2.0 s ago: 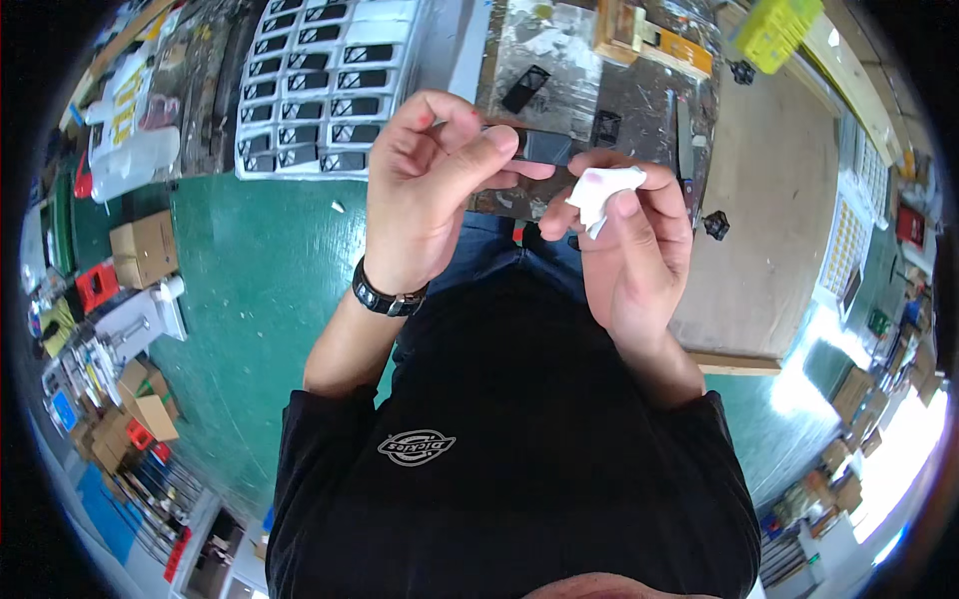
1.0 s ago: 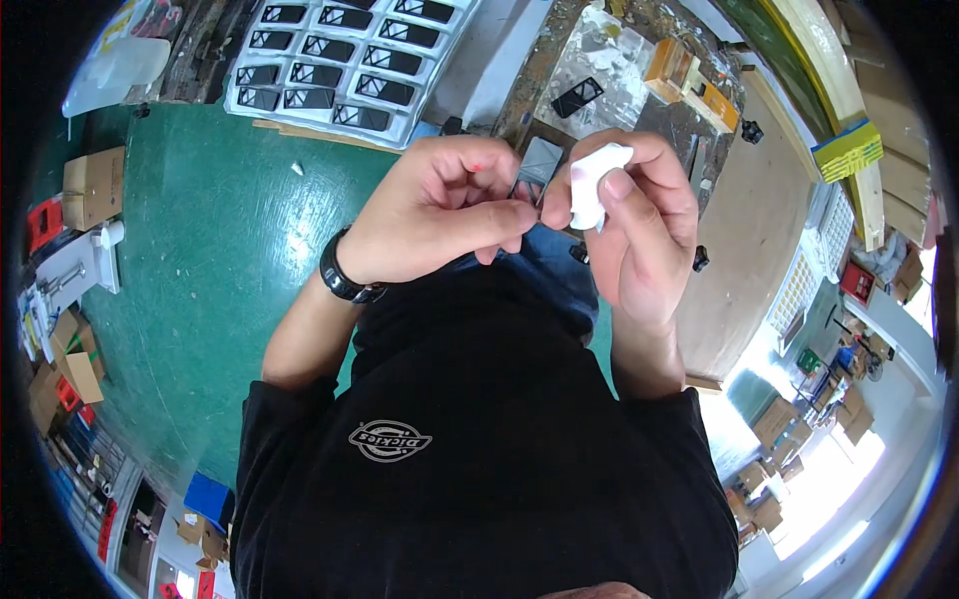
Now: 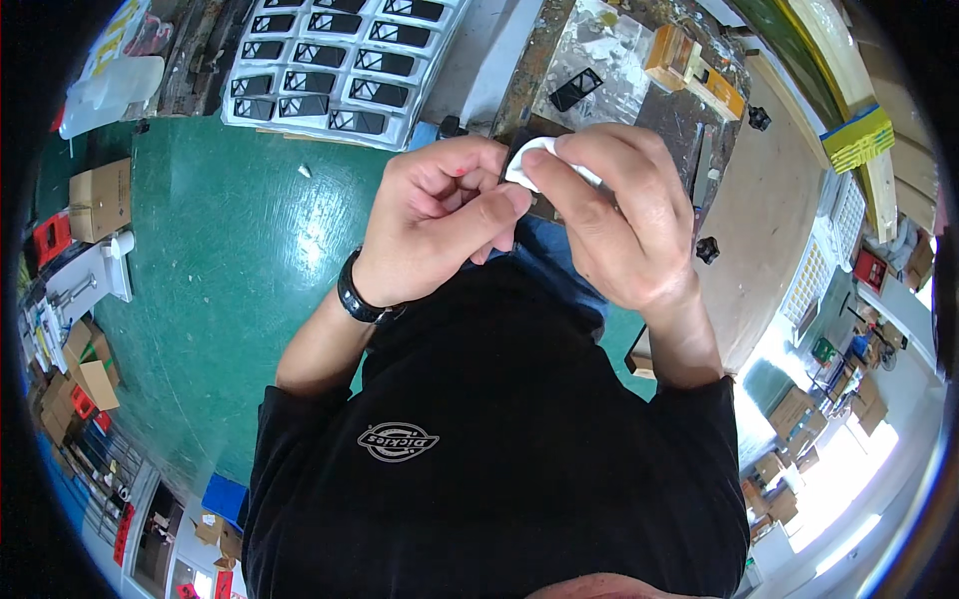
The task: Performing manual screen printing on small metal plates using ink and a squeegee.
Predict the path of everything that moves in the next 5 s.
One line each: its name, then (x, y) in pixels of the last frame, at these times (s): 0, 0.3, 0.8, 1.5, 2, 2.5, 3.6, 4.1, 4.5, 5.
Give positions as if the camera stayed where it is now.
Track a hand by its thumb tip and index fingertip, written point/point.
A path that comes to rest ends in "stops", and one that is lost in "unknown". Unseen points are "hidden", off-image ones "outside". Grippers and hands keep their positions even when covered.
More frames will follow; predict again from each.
small white wiping cloth: (535, 160) (521, 170) (541, 178) (574, 157) (541, 154) (547, 133) (622, 150) (640, 174) (633, 172) (600, 191)
left hand: (521, 203)/(514, 207) (526, 205)/(521, 207) (522, 209)/(518, 204) (518, 184)/(517, 187) (524, 202)/(521, 201) (526, 208)/(522, 206) (536, 201)/(515, 214) (534, 199)/(539, 194) (522, 199)/(535, 194) (480, 154)/(505, 143)
right hand: (548, 174)/(536, 161) (545, 183)/(532, 167) (559, 187)/(546, 171) (585, 180)/(583, 161) (547, 186)/(534, 166) (557, 168)/(545, 150) (647, 174)/(641, 149) (631, 190)/(644, 146) (631, 185)/(628, 144) (592, 192)/(557, 154)

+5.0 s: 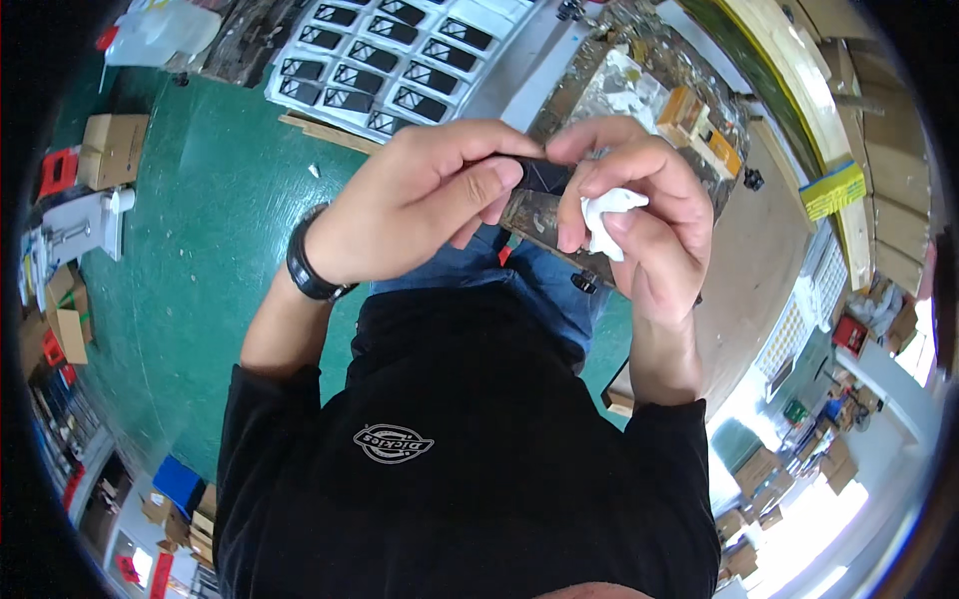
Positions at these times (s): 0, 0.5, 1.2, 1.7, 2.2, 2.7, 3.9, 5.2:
black metal plate with lattice cutout: (533, 175) (444, 139) (457, 134) (468, 146) (464, 136) (568, 138) (692, 219) (678, 200)
small white wiping cloth: (608, 217) (508, 269) (502, 249) (528, 180) (448, 178) (534, 170) (662, 235) (609, 254)
left hand: (507, 174)/(528, 168) (438, 47)/(509, 98) (442, 54)/(517, 101) (459, 66)/(528, 113) (436, 76)/(481, 106) (546, 65)/(570, 104) (718, 144)/(706, 182) (698, 130)/(691, 169)
right hand: (601, 218)/(578, 180) (512, 270)/(489, 247) (500, 248)/(480, 227) (524, 201)/(524, 155) (479, 185)/(476, 167) (564, 185)/(574, 162) (663, 245)/(687, 235) (626, 261)/(641, 253)

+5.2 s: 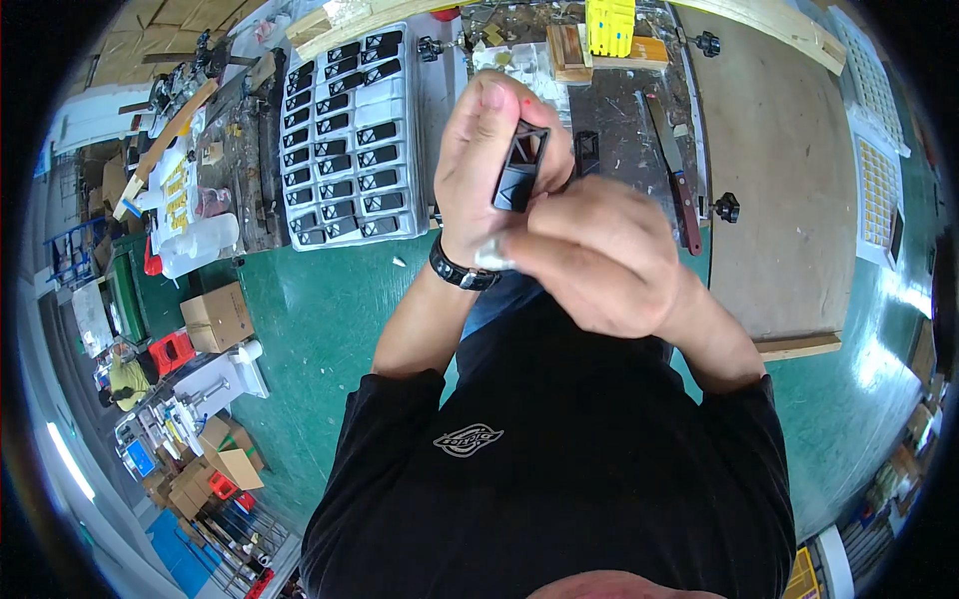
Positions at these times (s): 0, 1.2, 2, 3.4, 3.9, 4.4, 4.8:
black metal plate with lattice cutout: (520, 166) (488, 186) (472, 187) (491, 84) (492, 96) stops
black metal plate with lattice cutout: (587, 153) (587, 153) (587, 153) (587, 153) (585, 158) (563, 189) (478, 212)
small white wiping cloth: (496, 253) (490, 286) (517, 284) (540, 303) (548, 302) (579, 269) (504, 298)
left hand: (495, 92)/(536, 120) (441, 91)/(499, 122) (435, 107)/(493, 136) (510, 111)/(505, 79) (573, 175)/(585, 140) (553, 186)/(555, 140) (463, 176)/(485, 152)
right hand: (533, 243)/(518, 236) (518, 273)/(497, 265) (538, 287)/(526, 275) (562, 307)/(554, 300) (568, 308)/(562, 299) (586, 276)/(587, 257) (520, 304)/(513, 286)

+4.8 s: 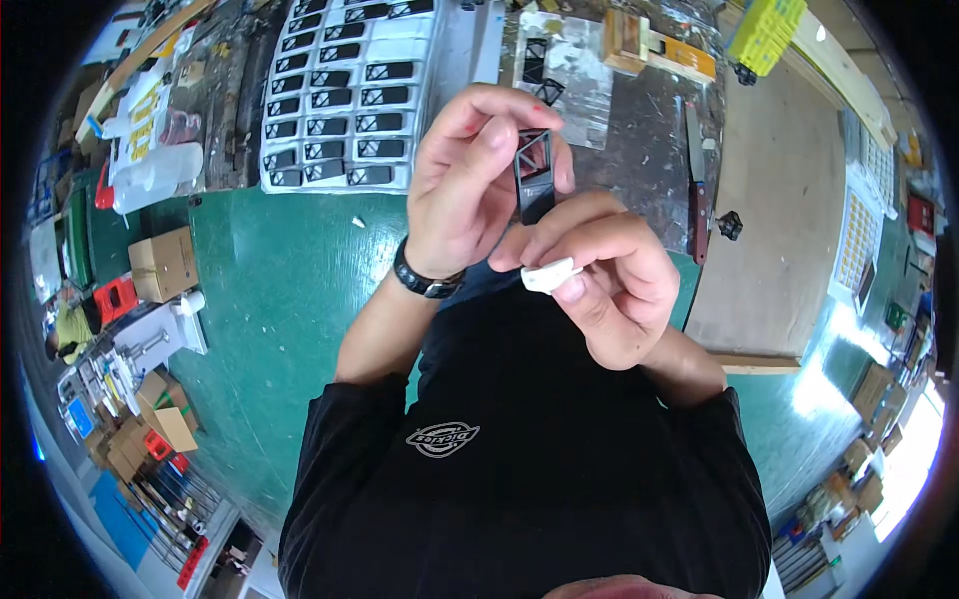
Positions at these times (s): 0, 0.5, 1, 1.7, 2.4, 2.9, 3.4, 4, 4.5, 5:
black metal plate with lattice cutout: (533, 172) (486, 140) (503, 139) (512, 147) (172, 179) (139, 205) (407, 149) (702, 142) (787, 210) (778, 215)
small white wiping cloth: (548, 276) (557, 243) (583, 227) (612, 201) (632, 203) (608, 204) (720, 176) (722, 149) stops
left hand: (517, 129)/(548, 110) (476, 84)/(510, 92) (486, 73)/(531, 86) (489, 91)/(545, 102) (140, 169)/(159, 110) (122, 196)/(120, 155) (353, 120)/(411, 95) (671, 95)/(684, 94) (777, 183)/(785, 167) (766, 195)/(776, 159)
right hand: (559, 284)/(560, 264) (561, 258)/(564, 231) (584, 242)/(591, 211) (603, 215)/(616, 183) (640, 207)/(638, 183) (617, 203)/(616, 181) (718, 189)/(724, 168) (739, 180)/(750, 158) (750, 244)/(797, 191) (736, 241)/(788, 193)

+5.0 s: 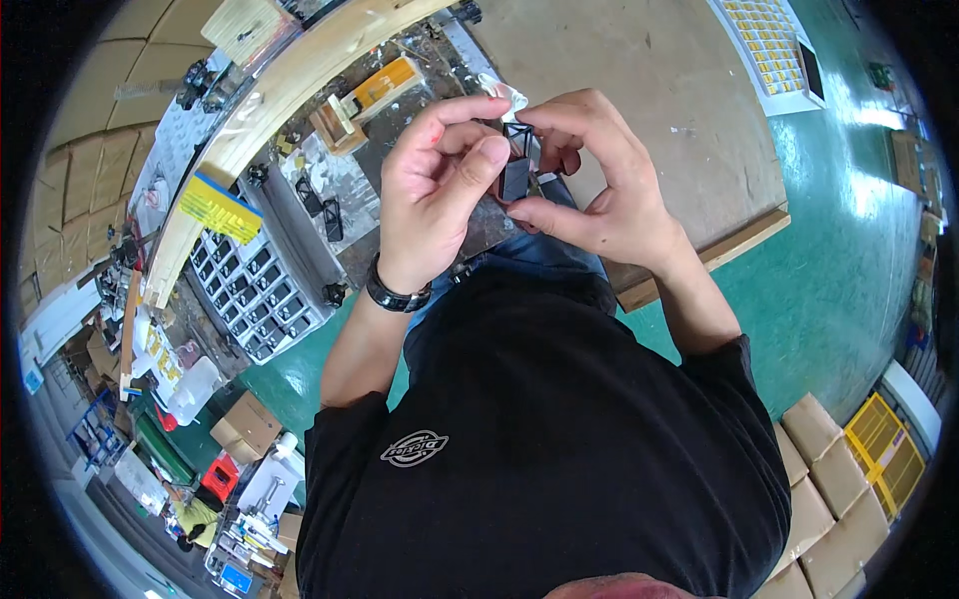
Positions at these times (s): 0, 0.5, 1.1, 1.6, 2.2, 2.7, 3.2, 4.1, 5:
black metal plate with lattice cutout: (515, 162) (505, 43) outside outside outside outside outside outside outside
left hand: (501, 147)/(496, 95) (385, 205)/(389, 170) (324, 259)/(326, 239) (353, 253)/(355, 231) (355, 262)/(356, 241) unknown
right hand: (521, 206)/(520, 120) (534, 88)/(542, 29) outside outside outside (485, 7)/outside outside outside (614, 47)/(619, 20)

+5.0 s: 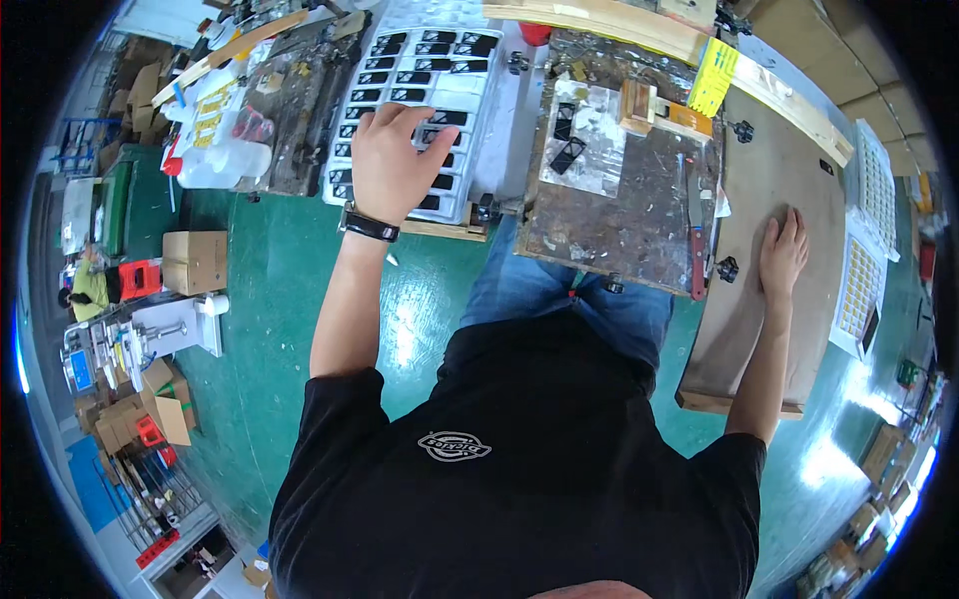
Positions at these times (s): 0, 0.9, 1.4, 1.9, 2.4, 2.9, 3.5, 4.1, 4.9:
black metal plate with lattice cutout: (563, 120) (558, 120) (598, 108) (639, 98) (640, 99) (640, 99) (640, 99) hidden hidden
red plastic cup: (535, 31) (535, 31) (535, 31) (535, 31) (535, 31) (535, 31) (535, 31) (535, 31) (555, 32)
left hand: (435, 131)/(429, 116) (545, 140)/(557, 106) (601, 117)/(617, 76) (628, 146)/(638, 87) (619, 154)/(635, 90) (601, 150)/(625, 99) (623, 159)/(637, 92) (476, 65)/(465, 31) (527, 49)/(522, 32)
right hand: (773, 225)/(789, 211) (769, 226)/(787, 213) (769, 226)/(786, 214) (768, 224)/(786, 214) (769, 224)/(786, 213) (769, 224)/(786, 213) (770, 225)/(787, 213) (770, 237)/(786, 220) (780, 247)/(788, 236)

